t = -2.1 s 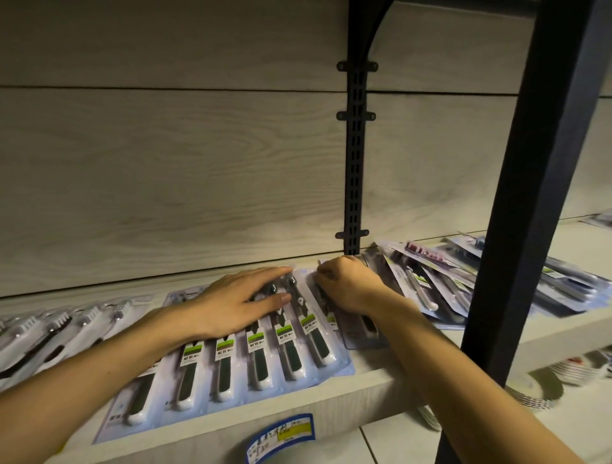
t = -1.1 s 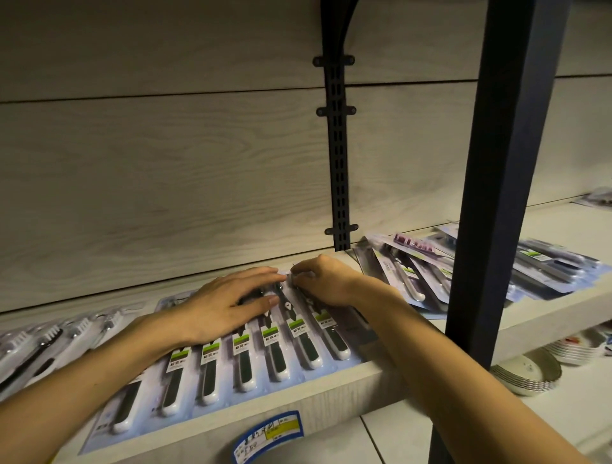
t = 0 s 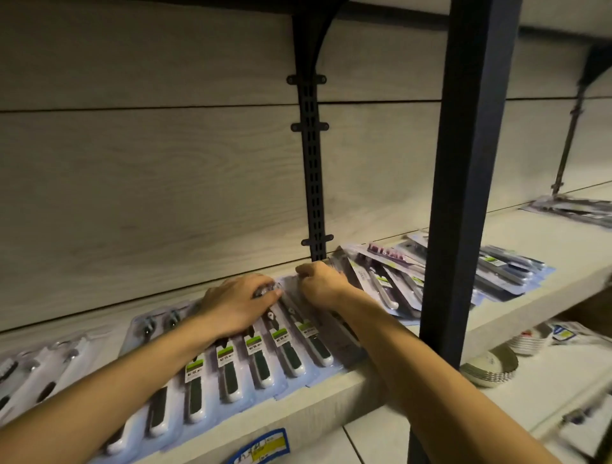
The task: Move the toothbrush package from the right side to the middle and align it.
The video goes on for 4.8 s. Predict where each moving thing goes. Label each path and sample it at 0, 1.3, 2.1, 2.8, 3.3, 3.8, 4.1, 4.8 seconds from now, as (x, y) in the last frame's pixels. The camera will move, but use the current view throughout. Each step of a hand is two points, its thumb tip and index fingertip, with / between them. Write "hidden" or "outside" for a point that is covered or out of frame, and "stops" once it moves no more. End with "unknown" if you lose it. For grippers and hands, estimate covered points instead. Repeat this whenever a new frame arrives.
green toothbrush package: (307, 329) (305, 328) (310, 336) (276, 343) hidden hidden hidden hidden
left hand: (285, 287)/(280, 285) (262, 279)/(259, 289) (222, 241)/(228, 239) (189, 340)/(186, 314) (209, 349)/(206, 321) (226, 404)/(215, 346) (236, 402)/(216, 340) (237, 405)/(220, 351)
right hand: (303, 280)/(295, 276) (281, 255)/(296, 281) (268, 287)/(276, 282) (253, 318)/(268, 320) (262, 336)/(267, 338) (255, 364)/(263, 355) (251, 366)/(255, 346) (244, 375)/(251, 331)

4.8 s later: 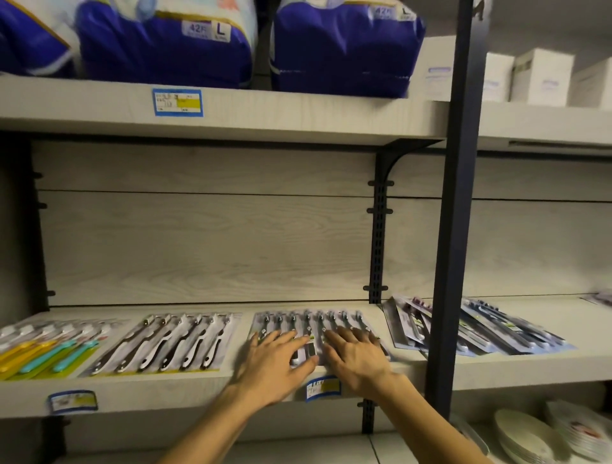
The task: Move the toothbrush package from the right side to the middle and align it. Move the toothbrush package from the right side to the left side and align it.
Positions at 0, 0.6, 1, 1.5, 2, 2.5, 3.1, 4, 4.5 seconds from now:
navy toothbrush package: hidden hidden hidden hidden hidden hidden (476, 334) (502, 333) (520, 341)
navy toothbrush package: hidden hidden hidden hidden hidden hidden (497, 333) (525, 328) (536, 337)
navy toothbrush package: hidden hidden hidden hidden hidden hidden (539, 327) (539, 327) (576, 324)
left hand: (318, 355)/(309, 333) (318, 364)/(310, 334) (319, 340)/(308, 321) (422, 405)/(415, 368) (570, 397)/(553, 346) (549, 339)/(511, 305) (501, 305)/(470, 288) (494, 294)/(479, 293) (515, 304)/(495, 300)
right hand: (322, 345)/(325, 329) (330, 354)/(329, 321) (334, 355)/(337, 332) (461, 430)/(455, 426) outside/(600, 381) outside/(611, 354) (560, 302)/(548, 290) (507, 296)/(501, 299) (512, 307)/(509, 305)

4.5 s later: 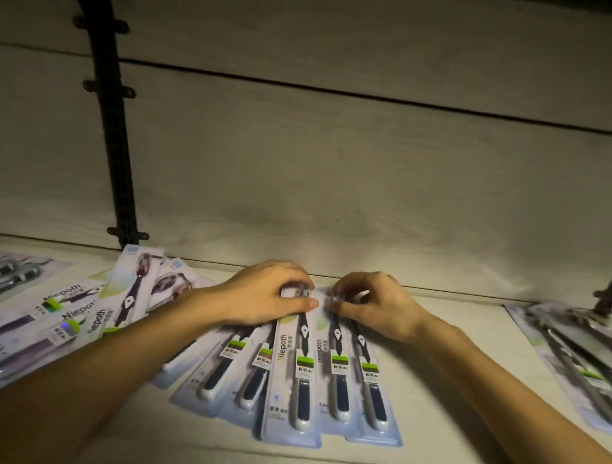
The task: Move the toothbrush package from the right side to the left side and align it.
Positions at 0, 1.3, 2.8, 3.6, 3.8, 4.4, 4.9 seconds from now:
navy toothbrush package: (184, 356) (184, 356) (184, 356) (199, 354) (219, 339) stops
navy toothbrush package: (231, 350) (231, 350) (231, 350) (241, 353) (246, 353) (260, 362) (263, 364)
navy toothbrush package: (262, 359) (262, 359) (268, 359) (280, 349) (285, 351) (305, 360) (301, 360)
navy toothbrush package: (300, 366) (306, 363) (335, 366) (338, 356) (339, 358) (347, 357) (353, 359)
navy toothbrush package: (338, 365) (343, 364) (366, 365) (373, 356) (375, 356) (377, 354) (380, 355)
navy toothbrush package: (370, 372) (384, 375) (407, 381) (412, 375) (414, 376) (416, 381) (416, 381)
left hand: (319, 302)/(315, 286) (328, 309)/(325, 297) (305, 304)/(305, 288) (319, 293)/(311, 284) (318, 293)/(313, 274) (280, 318)/(302, 284) (287, 312)/(307, 284)
right hand: (328, 305)/(334, 299) (352, 302)/(350, 289) (329, 303)/(327, 294) (341, 288)/(331, 276) (337, 288)/(328, 281) (324, 297)/(325, 283) (314, 308)/(319, 287)

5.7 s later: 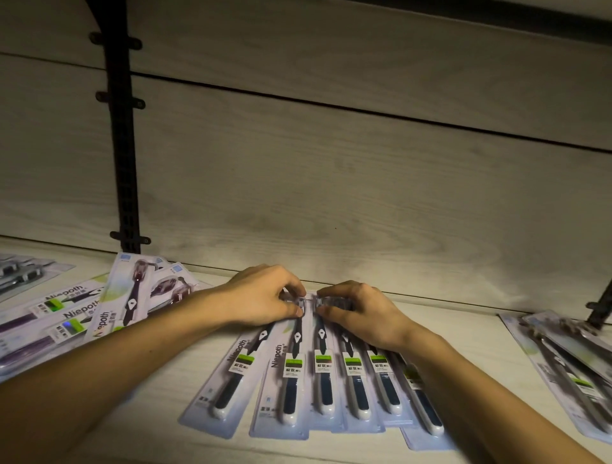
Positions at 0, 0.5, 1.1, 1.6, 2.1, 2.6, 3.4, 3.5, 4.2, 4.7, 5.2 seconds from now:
navy toothbrush package: (241, 364) (265, 366) (272, 355) (261, 366) (256, 370) (249, 373) (245, 370) (245, 369) (273, 378) (293, 378) (290, 394)
navy toothbrush package: (291, 368) (298, 367) (304, 363) (294, 370) (290, 370) (288, 372) (284, 374) (283, 374) (308, 377) (324, 377) (330, 398)
navy toothbrush package: (323, 364) (323, 364) (323, 364) (323, 364) (321, 373) (323, 373) (317, 381) (317, 381) (340, 383) (357, 383) (367, 412)
navy toothbrush package: (354, 366) (359, 367) (365, 366) (361, 387) (357, 386) (356, 386) (356, 387) (357, 386) (369, 386) (381, 381) (376, 379)
navy toothbrush package: (381, 364) (388, 368) (393, 367) (395, 389) (392, 388) (391, 390) (390, 391) (390, 390) (400, 388) (410, 382) (403, 379)
navy toothbrush package: (414, 381) (414, 381) (414, 381) (420, 391) (425, 391) (429, 399) (429, 399) (429, 399) (433, 398) (447, 399) (434, 385)
left hand: (304, 310)/(308, 293) (300, 305)/(318, 288) (287, 309)/(312, 285) (302, 303)/(312, 284) (323, 327)/(324, 300) (338, 326)/(339, 289) (316, 351)/(331, 294) (283, 362)/(321, 302) (281, 371)/(320, 312) (293, 369)/(323, 302) (346, 346)/(336, 291)
right hand: (318, 305)/(317, 290) (329, 303)/(333, 285) (328, 302)/(332, 291) (325, 308)/(331, 300) (333, 307)/(346, 309) (349, 290)/(365, 314) (349, 319)/(352, 306) (350, 327)/(349, 305) (363, 328)/(356, 304) (396, 322)/(370, 302) (402, 323)/(376, 311)

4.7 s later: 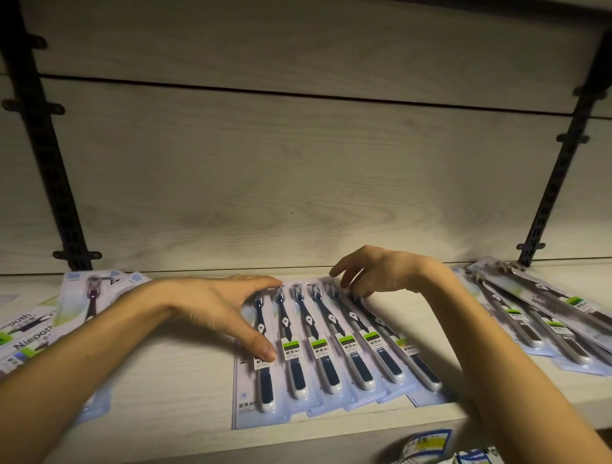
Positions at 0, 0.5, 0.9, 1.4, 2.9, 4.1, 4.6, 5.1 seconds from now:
navy toothbrush package: (320, 348) (326, 369) (326, 369) (326, 369) (326, 369) hidden hidden hidden
navy toothbrush package: (408, 348) (397, 339) (395, 340) (400, 356) hidden hidden hidden hidden
purple toothbrush package: (84, 304) (84, 304) (84, 304) (84, 304) (84, 304) (191, 336) (209, 336) (234, 325)
purple toothbrush package: hidden hidden hidden hidden hidden (106, 339) (103, 340) (94, 340)
left hand: (266, 351)/(288, 284) (312, 320)/(299, 272) (317, 321)/(302, 276) (318, 322)/(306, 284) (251, 279)/(229, 275) (148, 249)/(158, 255) (179, 256)/(188, 260) (193, 266)/(196, 266)
right hand: (358, 290)/(333, 277) (363, 290)/(340, 284) (371, 293)/(345, 289) (361, 291)/(359, 286) (289, 303)/(296, 274) (171, 284)/(183, 261) (180, 293)/(171, 270) (223, 268)/(228, 256)

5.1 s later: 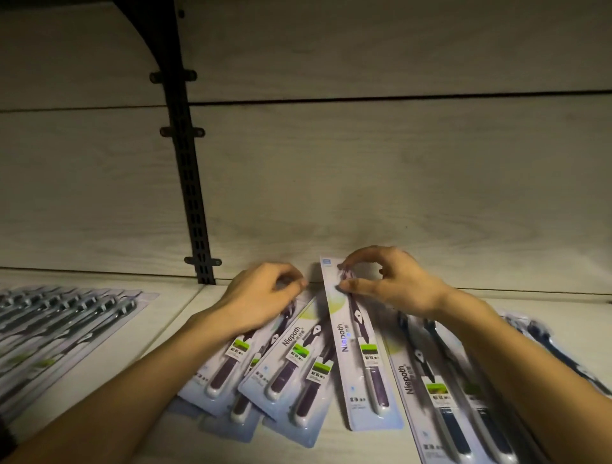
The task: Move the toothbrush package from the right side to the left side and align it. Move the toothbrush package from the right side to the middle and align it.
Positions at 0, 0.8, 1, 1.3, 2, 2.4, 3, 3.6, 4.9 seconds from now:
purple toothbrush package: (364, 352) (386, 379) (378, 383) (369, 380) (370, 375) (369, 377) (371, 371) (377, 378) (377, 378)
purple toothbrush package: (318, 373) (323, 374) (324, 374) (321, 378) (313, 378) (320, 377) (333, 376) (335, 379) (347, 390)
purple toothbrush package: (295, 355) (291, 356) (295, 359) (288, 361) (276, 366) (275, 382) (283, 382) (291, 382) (312, 382)
left hand: (308, 279)/(307, 279) (328, 314)/(327, 294) (338, 314)/(335, 296) (328, 309)/(322, 290) (329, 316)/(329, 299) (333, 309)/(336, 289) (340, 307)/(341, 288) (316, 322)/(333, 286) (296, 316)/(294, 300)
right hand: (341, 285)/(342, 271) (373, 318)/(386, 305) (369, 324)/(383, 310) (351, 320)/(365, 309) (357, 315)/(358, 304) (354, 314)/(352, 302) (357, 312)/(355, 298) (334, 312)/(338, 303) (311, 319)/(323, 308)

